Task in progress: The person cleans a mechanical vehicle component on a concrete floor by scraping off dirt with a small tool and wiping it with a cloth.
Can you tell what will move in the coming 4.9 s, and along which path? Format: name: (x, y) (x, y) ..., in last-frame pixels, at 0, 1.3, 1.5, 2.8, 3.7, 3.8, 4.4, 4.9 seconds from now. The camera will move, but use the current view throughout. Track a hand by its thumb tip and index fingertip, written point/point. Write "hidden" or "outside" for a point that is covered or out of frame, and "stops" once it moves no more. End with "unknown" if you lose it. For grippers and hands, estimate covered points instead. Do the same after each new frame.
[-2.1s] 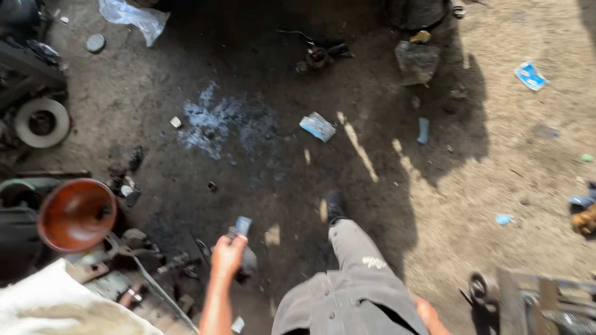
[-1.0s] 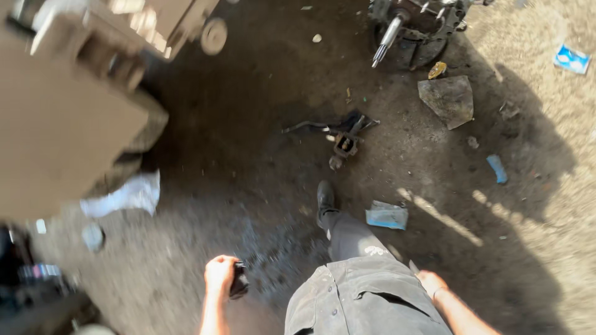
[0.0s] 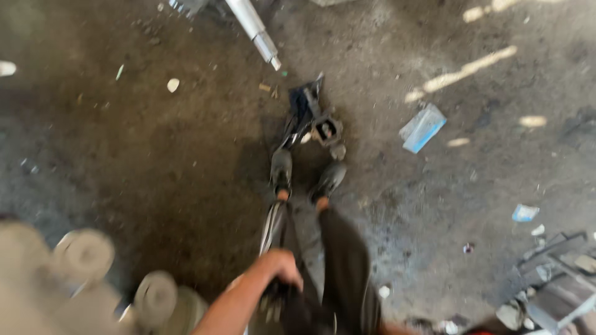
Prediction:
cast metal gear shifter housing: (326, 130) (326, 130) (326, 130) (317, 167) (324, 167) stops
metal scraper blade with yellow end: hidden (381, 126) (370, 173) (344, 186) (347, 188) (356, 181) (347, 166) (345, 169)
small dark wiping rag: (277, 292) (311, 109) (307, 114) (289, 138) (279, 152) (276, 159) hidden hidden
left hand: (299, 257)/(291, 247) (326, 128)/(330, 125) (308, 140)/(319, 134) (295, 148)/(298, 143) (283, 154)/(283, 146) (281, 162)/(281, 153) (294, 159)/(296, 156) (294, 159)/(297, 157)
right hand: (370, 283)/(376, 279) (380, 135)/(385, 129) (368, 178)/(372, 166) (347, 188)/(348, 184) (344, 188)/(346, 183) (353, 183)/(356, 177) (346, 171)/(347, 167) (344, 171)/(347, 167)

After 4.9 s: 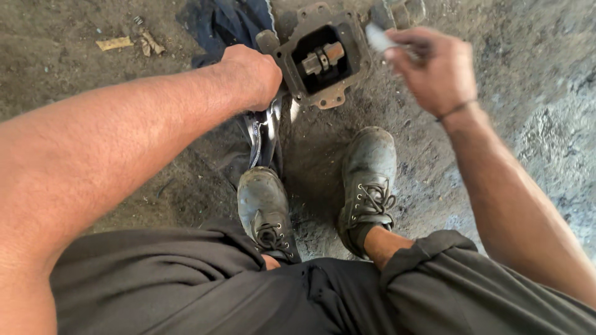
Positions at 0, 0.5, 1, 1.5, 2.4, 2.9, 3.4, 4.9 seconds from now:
metal scraper blade with yellow end: (391, 44) (366, 82) (346, 101) (348, 96) (321, 108) (343, 105) (372, 85) (358, 60)
small dark wiping rag: hidden hidden hidden hidden (121, 97) (169, 152) (184, 155) (172, 160)
left hand: (252, 97)/(259, 87) (256, 97)/(257, 87) (254, 104)/(253, 90) (263, 103)/(256, 86) (167, 116)/(158, 92) (177, 139)/(185, 122) (198, 149)/(202, 134) (192, 150)/(194, 129)
right hand: (392, 50)/(392, 33) (371, 84)/(367, 76) (347, 111)/(348, 106) (343, 104)/(344, 93) (331, 112)/(329, 100) (335, 108)/(336, 93) (368, 97)/(370, 83) (360, 72)/(364, 45)

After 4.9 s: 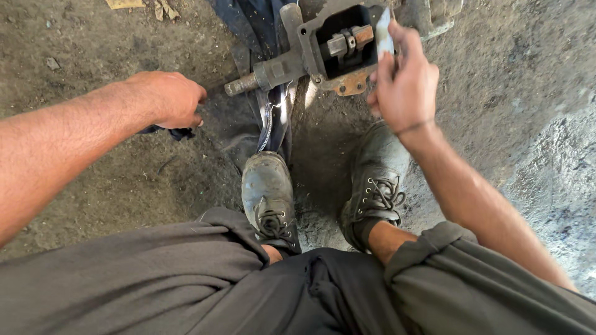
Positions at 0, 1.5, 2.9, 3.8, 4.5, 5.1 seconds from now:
metal scraper blade with yellow end: (385, 42) (409, 51) (445, 48) (409, 24) (398, 1) (412, 12)
small dark wiping rag: (174, 132) (165, 138) (227, 77) stops
left hand: (196, 124)/(199, 102) (191, 126)/(188, 106) (305, 84)/(281, 43) (306, 82)/(283, 47) stops
right hand: (385, 56)/(392, 26) (411, 74)/(416, 57) (447, 61)/(431, 33) (413, 33)/(401, 17) (412, 16)/(400, 6) (417, 25)/(399, 10)

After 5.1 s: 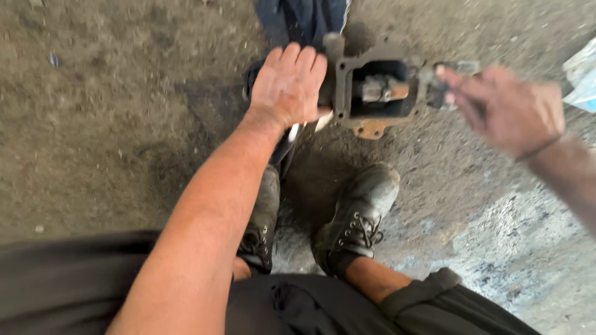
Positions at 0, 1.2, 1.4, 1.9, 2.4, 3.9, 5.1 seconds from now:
cast metal gear shifter housing: (381, 89) (380, 88) (383, 86) (381, 89) (382, 91) (390, 98) (390, 98)
metal scraper blade with yellow end: (442, 84) (401, 38) (432, 40) (386, 50) (446, 45) (444, 78) (423, 97)
small dark wiping rag: (250, 79) (251, 80) (252, 75) (250, 78) (252, 82) (285, 65) hidden
left hand: (324, 106)/(313, 70) (323, 107)/(316, 70) (323, 110)/(314, 71) (325, 107)/(314, 69) (324, 108)/(316, 71) (286, 65)/(296, 32) unknown
right hand: (444, 98)/(431, 76) (419, 44)/(398, 35) (438, 64)/(421, 48) (420, 50)/(379, 49) (459, 50)/(420, 40) (474, 96)/(439, 64) (445, 120)/(419, 86)

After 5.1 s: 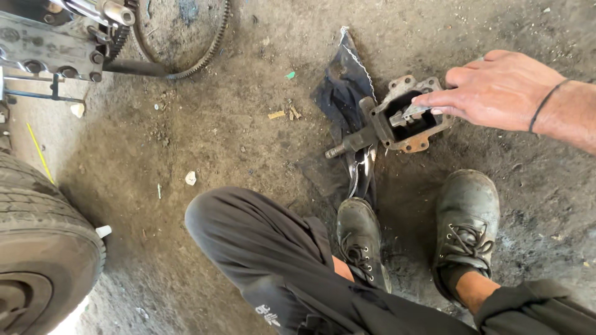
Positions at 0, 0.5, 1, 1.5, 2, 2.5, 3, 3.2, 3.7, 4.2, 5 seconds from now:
metal scraper blade with yellow end: (421, 107) (380, 102) (399, 101) (443, 100) (473, 110) (429, 151) (449, 106) (455, 129) (444, 133) (442, 129) (446, 91)
right hand: (450, 113)/(416, 102) (415, 107)/(379, 99) (423, 114)/(394, 100) (459, 105)/(461, 97) (482, 121)/(469, 104) (438, 150)/(435, 142) (462, 112)/(463, 97) (454, 130)/(467, 121) (437, 129)/(441, 143) (436, 122)/(439, 132) (460, 91)/(465, 86)

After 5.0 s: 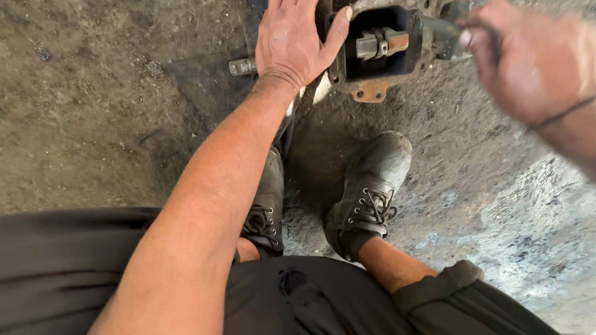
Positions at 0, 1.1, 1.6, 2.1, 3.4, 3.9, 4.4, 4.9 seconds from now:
metal scraper blade with yellow end: (449, 31) hidden (415, 21) (415, 13) (428, 11) (424, 6) (431, 11) (365, 10)
left hand: (345, 15)/outside (345, 13)/outside (342, 16)/outside (345, 10)/outside (343, 17)/outside (341, 12)/outside (334, 4)/outside outside

